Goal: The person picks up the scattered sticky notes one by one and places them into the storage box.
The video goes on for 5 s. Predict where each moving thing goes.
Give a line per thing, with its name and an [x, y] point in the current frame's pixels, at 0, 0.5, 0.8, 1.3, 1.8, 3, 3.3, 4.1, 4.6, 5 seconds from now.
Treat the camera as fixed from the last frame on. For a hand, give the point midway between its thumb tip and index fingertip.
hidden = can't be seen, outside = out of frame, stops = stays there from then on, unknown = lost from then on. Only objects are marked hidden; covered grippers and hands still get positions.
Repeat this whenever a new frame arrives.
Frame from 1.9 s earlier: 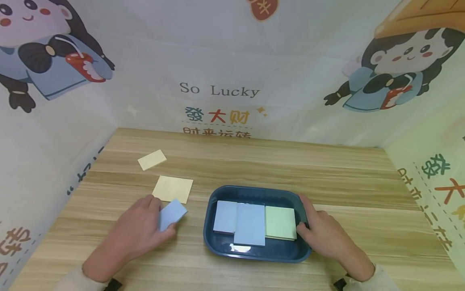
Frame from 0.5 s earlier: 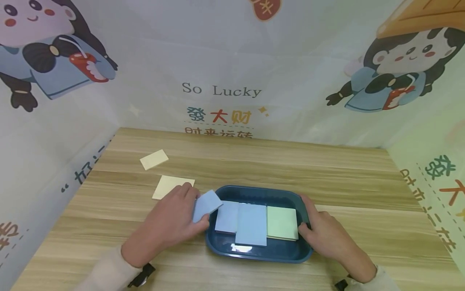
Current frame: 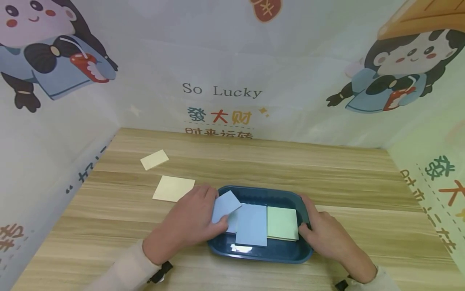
small blue sticky note pad: [225, 207] [235, 211] [238, 211] hidden hidden [227, 216] stops
left hand: [215, 204] [226, 205] [228, 208] [227, 217] [228, 216] [189, 199] [173, 194] [170, 184] [170, 187] [171, 188]

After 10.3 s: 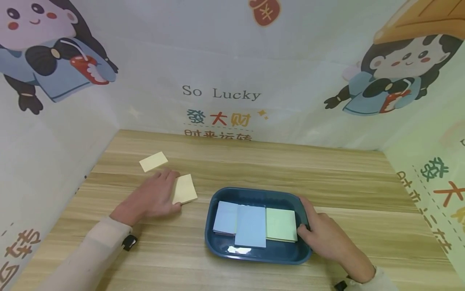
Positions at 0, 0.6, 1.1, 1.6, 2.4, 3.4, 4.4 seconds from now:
large yellow sticky note pad: [180, 190] [184, 201] [182, 201] [183, 199] [184, 195] [184, 196] [187, 199]
left hand: [178, 186] [181, 192] [175, 200] [176, 200] [177, 195] [178, 195] [182, 196]

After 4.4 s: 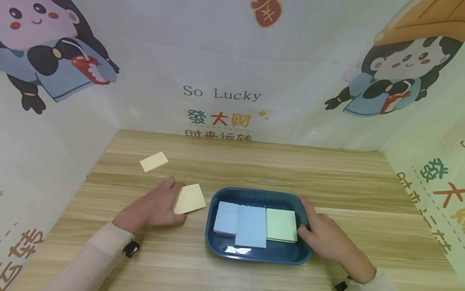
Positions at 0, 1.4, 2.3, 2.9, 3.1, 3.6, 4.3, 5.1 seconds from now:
large yellow sticky note pad: [187, 199] [189, 193] [196, 191] [223, 205] [229, 207] [241, 214] [256, 226] [256, 230]
left hand: [183, 197] [185, 192] [192, 190] [219, 202] [224, 205] [236, 210] [249, 217] [253, 219]

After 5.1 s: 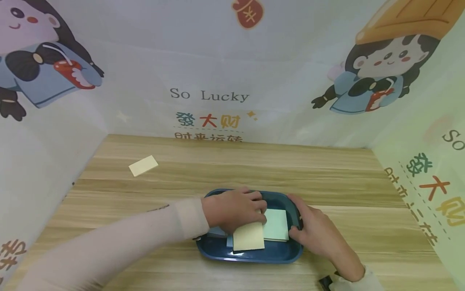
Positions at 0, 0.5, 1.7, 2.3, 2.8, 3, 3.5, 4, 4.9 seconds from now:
left hand: [244, 220] [247, 224] [239, 212] [206, 183] [173, 172] [162, 170] [141, 167] [142, 166] [145, 175]

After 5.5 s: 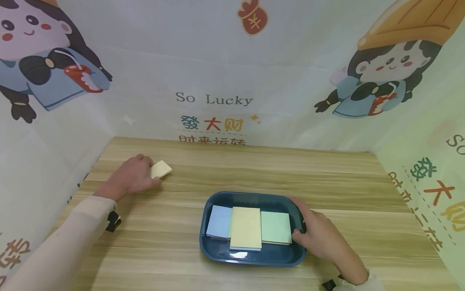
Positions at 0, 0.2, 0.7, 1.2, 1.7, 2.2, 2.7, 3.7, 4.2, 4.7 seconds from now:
small yellow sticky note pad: [158, 170] [161, 169] [166, 171] [177, 175] [193, 188] [212, 204] [223, 218] [225, 226] [221, 231] [220, 230]
left hand: [155, 171] [157, 170] [164, 170] [173, 174] [190, 186] [209, 200] [218, 213] [221, 216] [223, 227] [219, 228]

